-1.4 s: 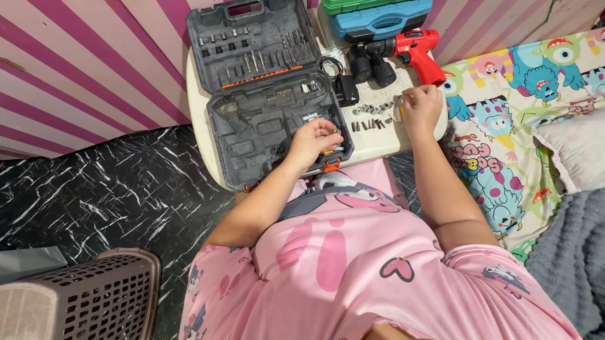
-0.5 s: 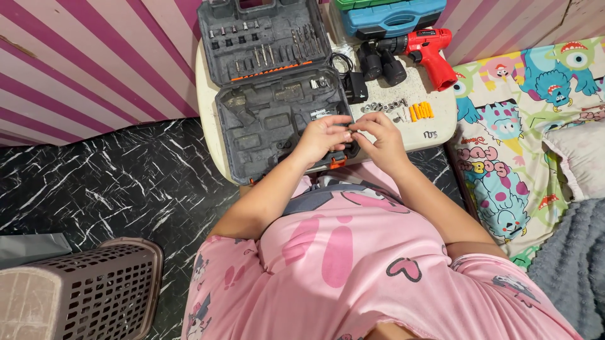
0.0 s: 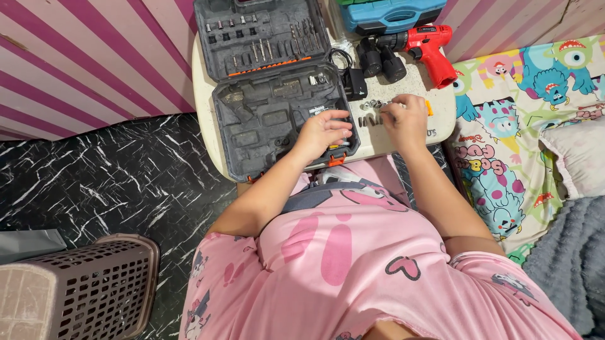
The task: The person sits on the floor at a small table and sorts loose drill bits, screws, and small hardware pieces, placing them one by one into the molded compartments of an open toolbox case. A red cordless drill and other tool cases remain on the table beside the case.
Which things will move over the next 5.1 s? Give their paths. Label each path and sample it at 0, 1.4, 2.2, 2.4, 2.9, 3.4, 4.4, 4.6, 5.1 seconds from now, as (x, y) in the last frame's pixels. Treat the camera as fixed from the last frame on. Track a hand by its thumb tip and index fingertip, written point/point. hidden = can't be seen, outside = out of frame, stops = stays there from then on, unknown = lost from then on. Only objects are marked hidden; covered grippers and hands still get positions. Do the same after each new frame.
left hand: (346, 131)/(347, 115) (321, 115)/(318, 103) (318, 121)/(314, 111) (323, 127)/(318, 114) (327, 121)/(318, 113) (324, 119)/(320, 112) (278, 116)/(274, 106) (289, 150)/(286, 139) (274, 143)/(275, 137)
right hand: (382, 115)/(383, 110) (411, 112)/(416, 112) (412, 113)/(414, 110) (410, 116)/(412, 112) (409, 115)/(411, 111) (410, 116)/(411, 112) (348, 129)/(345, 123) (342, 144)/(335, 138) (329, 146)/(329, 142)

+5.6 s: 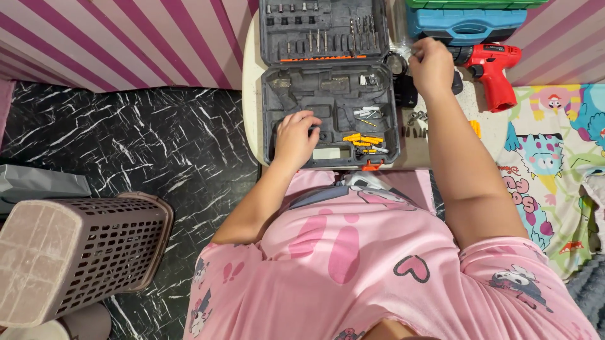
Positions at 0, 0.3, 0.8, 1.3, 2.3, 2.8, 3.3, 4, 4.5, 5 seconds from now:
pair of orange wall plugs: (366, 143) (366, 143) (365, 142) (367, 141) (462, 100) (465, 105) stops
bunch of orange wall plugs: (354, 138) (354, 138) (354, 138) (354, 138) (354, 138) (354, 136) (356, 136) (357, 134) (358, 131) (472, 89)
right hand: (412, 56)/(416, 47) (373, 127)/(374, 119) (377, 132)/(373, 130) (383, 138)/(377, 132) (463, 106)/(473, 97) (362, 143)/(358, 132) (361, 143)/(360, 133) (360, 139)/(360, 130) (362, 134)/(364, 126) (469, 97)/(480, 94)

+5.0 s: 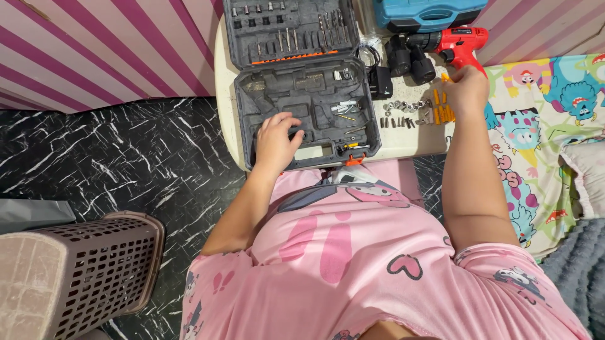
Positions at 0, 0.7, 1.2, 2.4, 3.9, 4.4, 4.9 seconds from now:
bunch of orange wall plugs: (445, 78) (435, 86) stops
bunch of white wall plugs: (344, 107) (344, 107) (338, 109) (338, 108) (339, 109) (338, 105) (454, 78)
right hand: (444, 86)/(454, 82) (360, 110)/(357, 101) (349, 108)/(344, 103) (347, 112)/(342, 108) (349, 111)/(346, 108) (347, 108)/(345, 103) (454, 82)/(459, 80)

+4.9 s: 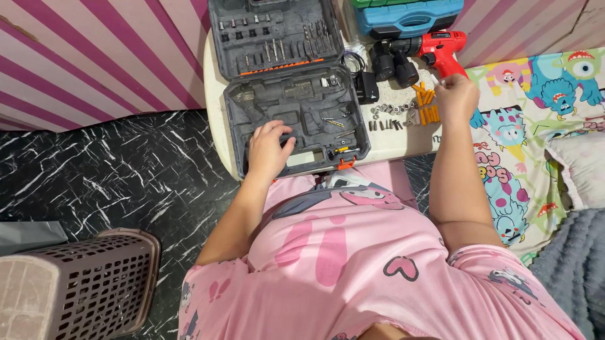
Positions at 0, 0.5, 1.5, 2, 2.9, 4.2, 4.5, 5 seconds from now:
thin metal drill bits: (335, 123) (335, 123) hidden hidden (322, 118) (397, 89) (381, 87) (385, 94)
right hand: (438, 85)/(443, 83) (431, 77)/(436, 73) (333, 118)/(334, 119) (334, 118)/(329, 116) (331, 121)/(327, 114) (400, 93)/(400, 86) (391, 88)/(389, 84) (346, 132)/(342, 128)

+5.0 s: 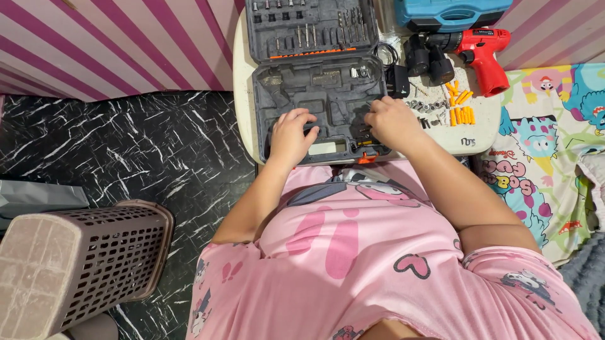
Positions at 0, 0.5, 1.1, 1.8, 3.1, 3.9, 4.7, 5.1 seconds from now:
right hand: (373, 128)/(369, 123) (399, 101)/(402, 95) (400, 107)/(399, 101) (355, 149)/(353, 138) (347, 131)/(361, 132) (420, 71)/(431, 74) (382, 109)/(372, 101) (382, 107)/(375, 103)

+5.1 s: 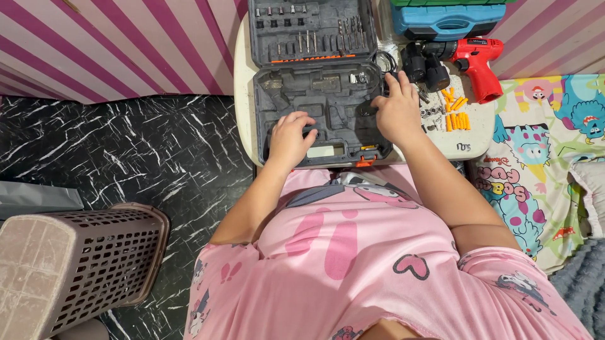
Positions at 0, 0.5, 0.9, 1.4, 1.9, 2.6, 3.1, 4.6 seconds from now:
right hand: (380, 111)/(373, 107) (358, 115)/(373, 110) (361, 114)/(370, 106) (363, 114)/(369, 107) (413, 91)/(417, 89) (366, 112)/(360, 110) (363, 115)/(363, 111) (423, 91)/(429, 89)

